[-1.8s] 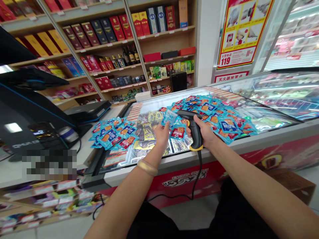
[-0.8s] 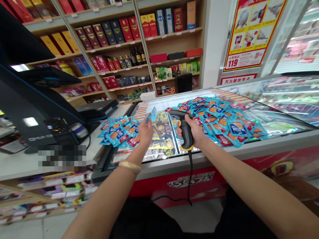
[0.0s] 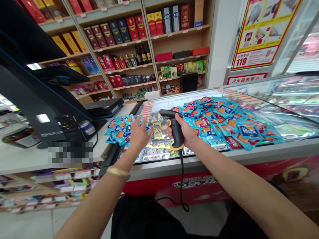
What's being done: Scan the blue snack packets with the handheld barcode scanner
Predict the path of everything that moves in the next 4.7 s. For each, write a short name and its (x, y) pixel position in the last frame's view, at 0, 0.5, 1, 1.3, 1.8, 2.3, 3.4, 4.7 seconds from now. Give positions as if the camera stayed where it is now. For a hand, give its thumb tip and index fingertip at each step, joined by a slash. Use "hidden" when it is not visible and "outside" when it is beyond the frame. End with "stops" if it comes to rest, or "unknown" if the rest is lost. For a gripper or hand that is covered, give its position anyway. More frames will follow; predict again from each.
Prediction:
black and yellow barcode scanner: (175, 128) (214, 128) (214, 131) (214, 133) (214, 133) (213, 134) (155, 134) (218, 133)
blue snack packet: (194, 135) (194, 135) (194, 135) (194, 135) (194, 135) (194, 135) (194, 135) (180, 124)
left hand: (152, 126)/(148, 117) (199, 138)/(188, 126) (185, 125)/(185, 128) (179, 123)/(181, 129) (180, 123)/(183, 129) (181, 123)/(182, 129) (131, 129)/(127, 124) (174, 125)/(179, 125)
right hand: (174, 113)/(170, 124) (214, 114)/(206, 124) (215, 115)/(207, 124) (214, 118)/(207, 128) (214, 120)/(205, 130) (213, 120)/(205, 129) (153, 120)/(149, 131) (216, 118)/(209, 128)

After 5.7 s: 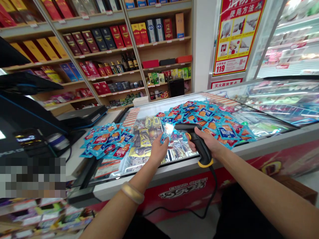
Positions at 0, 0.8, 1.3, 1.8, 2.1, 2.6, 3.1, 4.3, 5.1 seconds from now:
black and yellow barcode scanner: (198, 141) (157, 135) (142, 140) (178, 132) (207, 129) (205, 132) (192, 140) (183, 138) (149, 134)
blue snack packet: hidden hidden hidden hidden (186, 128) (174, 130) (163, 130) (139, 123) hidden
left hand: (170, 138)/(170, 135) (120, 128)/(121, 121) (117, 135)/(111, 130) (158, 134)/(154, 122) (183, 136)/(181, 122) (176, 131)/(178, 128) (164, 130)/(165, 131) (140, 124)/(142, 122) (120, 132)/(117, 123)
right hand: (193, 127)/(187, 138) (153, 119)/(149, 132) (140, 126)/(134, 137) (176, 116)/(172, 128) (207, 114)/(197, 123) (202, 118)/(196, 126) (187, 125)/(183, 136) (177, 124)/(173, 134) (149, 121)/(142, 130)

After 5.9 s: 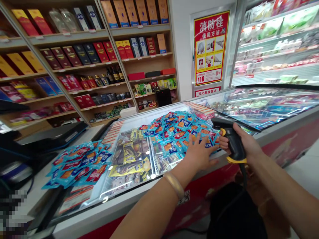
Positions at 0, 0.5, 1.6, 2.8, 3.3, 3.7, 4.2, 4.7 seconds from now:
black and yellow barcode scanner: (232, 138) (207, 137) (195, 142) (172, 151) (155, 168) (156, 165) (155, 165) (128, 166)
blue snack packet: hidden hidden (157, 149) (134, 147) (126, 155) (133, 156) (133, 156) hidden
large heap of blue snack packets: (182, 132) (174, 132) (174, 136) stops
left hand: (222, 162)/(220, 146) (191, 156)/(193, 148) (159, 154)/(156, 143) (133, 147)/(135, 148) (124, 154)/(124, 155) (131, 156)/(130, 155) (131, 155)/(131, 155) (96, 157)/(101, 150)
right hand: (229, 123)/(223, 134) (203, 125)/(200, 133) (192, 129)/(188, 136) (170, 135)/(166, 146) (147, 151)/(145, 164) (148, 149)/(146, 163) (149, 148)/(147, 161) (127, 149)/(121, 163)

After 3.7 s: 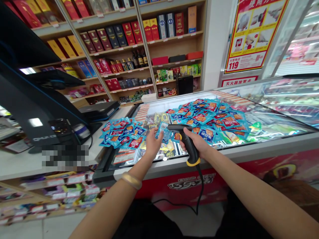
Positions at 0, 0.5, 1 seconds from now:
black and yellow barcode scanner: (188, 142) (187, 142) (162, 139)
left hand: (162, 132)/(161, 131) (163, 131)/(162, 131) (134, 128)/(137, 123)
right hand: (182, 127)/(179, 139) (182, 126)/(179, 138) (161, 125)/(157, 135)

